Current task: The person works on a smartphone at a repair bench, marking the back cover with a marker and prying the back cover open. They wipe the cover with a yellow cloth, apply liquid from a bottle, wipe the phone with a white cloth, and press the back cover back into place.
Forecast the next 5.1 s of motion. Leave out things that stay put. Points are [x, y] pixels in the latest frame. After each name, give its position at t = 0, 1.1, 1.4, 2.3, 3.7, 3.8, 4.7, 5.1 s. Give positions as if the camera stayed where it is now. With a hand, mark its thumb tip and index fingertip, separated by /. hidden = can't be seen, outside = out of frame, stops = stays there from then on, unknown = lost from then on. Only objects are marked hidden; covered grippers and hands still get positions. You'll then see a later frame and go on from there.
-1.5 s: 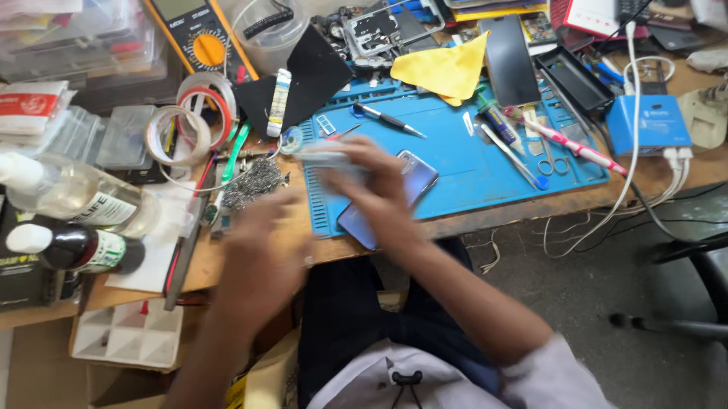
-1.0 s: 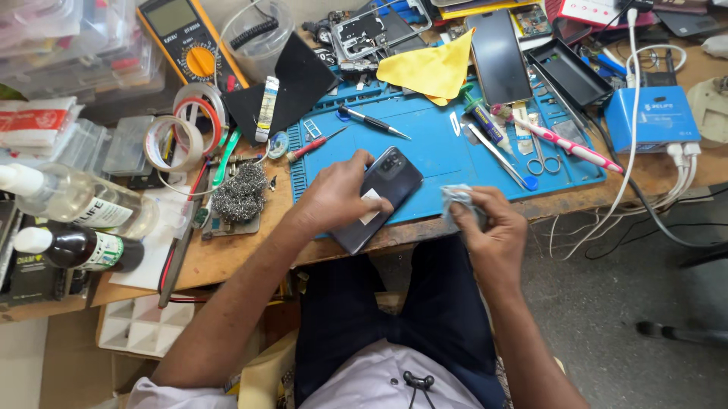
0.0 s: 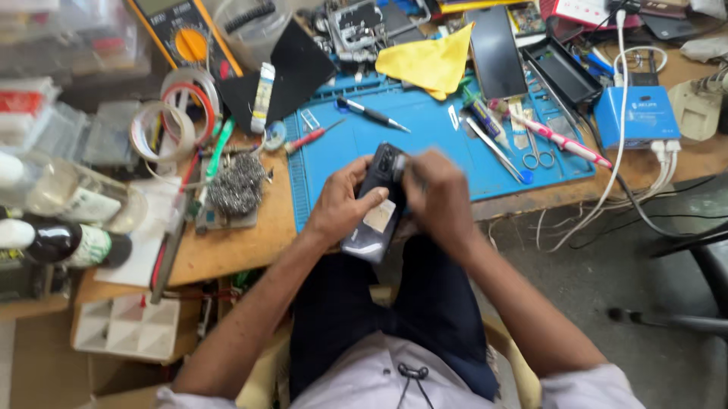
pale blue-white wiping cloth: [403, 167] [389, 174] [391, 181] [402, 142] [416, 145] [413, 144] [426, 158] [422, 126]
right hand: [406, 169]/[407, 157] [393, 177]/[391, 166] [390, 183]/[388, 170] [384, 154]/[390, 143] [403, 153]/[402, 148] [403, 154]/[404, 150] [407, 159]/[411, 156] [408, 138]/[408, 132]

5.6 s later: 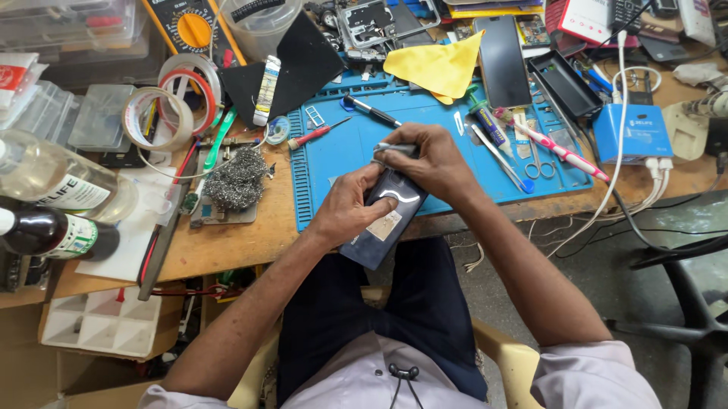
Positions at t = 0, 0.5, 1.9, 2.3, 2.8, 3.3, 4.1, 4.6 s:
dark blue smartphone with sticker: [386, 214] [385, 214] [382, 209] [378, 192] [346, 168] stops
pale blue-white wiping cloth: [395, 151] [396, 163] [419, 147] [407, 185] [363, 172] [345, 214] [329, 236] [327, 205]
left hand: [396, 203]/[396, 182] [396, 202]/[398, 174] [392, 196]/[397, 167] [384, 182]/[386, 152] [331, 152]/[327, 113] [299, 145]/[308, 106] [291, 144]/[301, 105] [267, 153]/[312, 106]
right hand: [389, 154]/[390, 148] [387, 162]/[391, 149] [410, 172]/[427, 161] [403, 194]/[415, 179] [369, 213]/[363, 178] [329, 272]/[336, 209] [321, 293]/[328, 224] [308, 269]/[327, 189]

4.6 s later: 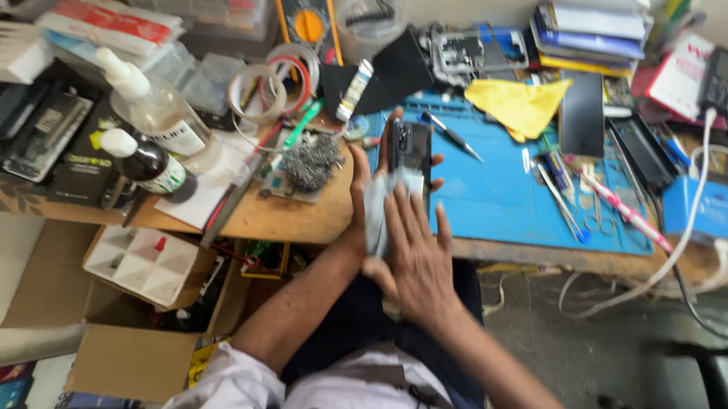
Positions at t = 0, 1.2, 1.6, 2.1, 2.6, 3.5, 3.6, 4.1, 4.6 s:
dark blue smartphone with sticker: [408, 176] hidden [410, 188] [403, 195] [436, 217] [432, 210] [433, 212] [435, 211] [435, 218]
pale blue-white wiping cloth: [388, 208] [404, 139] [425, 168] [405, 135] [442, 180] [457, 172] [454, 178] [456, 179] [439, 186]
left hand: [345, 147]/[395, 116] [375, 154]/[417, 134] [397, 157]/[406, 121] [391, 158]/[423, 138] [442, 192]/[452, 168] [440, 189]/[450, 165] [441, 189]/[451, 166] [443, 192]/[454, 165] [445, 201]/[456, 185]
right hand: [356, 262]/[392, 193] [370, 209]/[406, 138] [388, 239]/[433, 172] [387, 190]/[425, 129] [432, 156]/[433, 155] [447, 155]/[443, 145] [442, 154]/[439, 146] [447, 159]/[449, 156] [432, 160]/[434, 158]

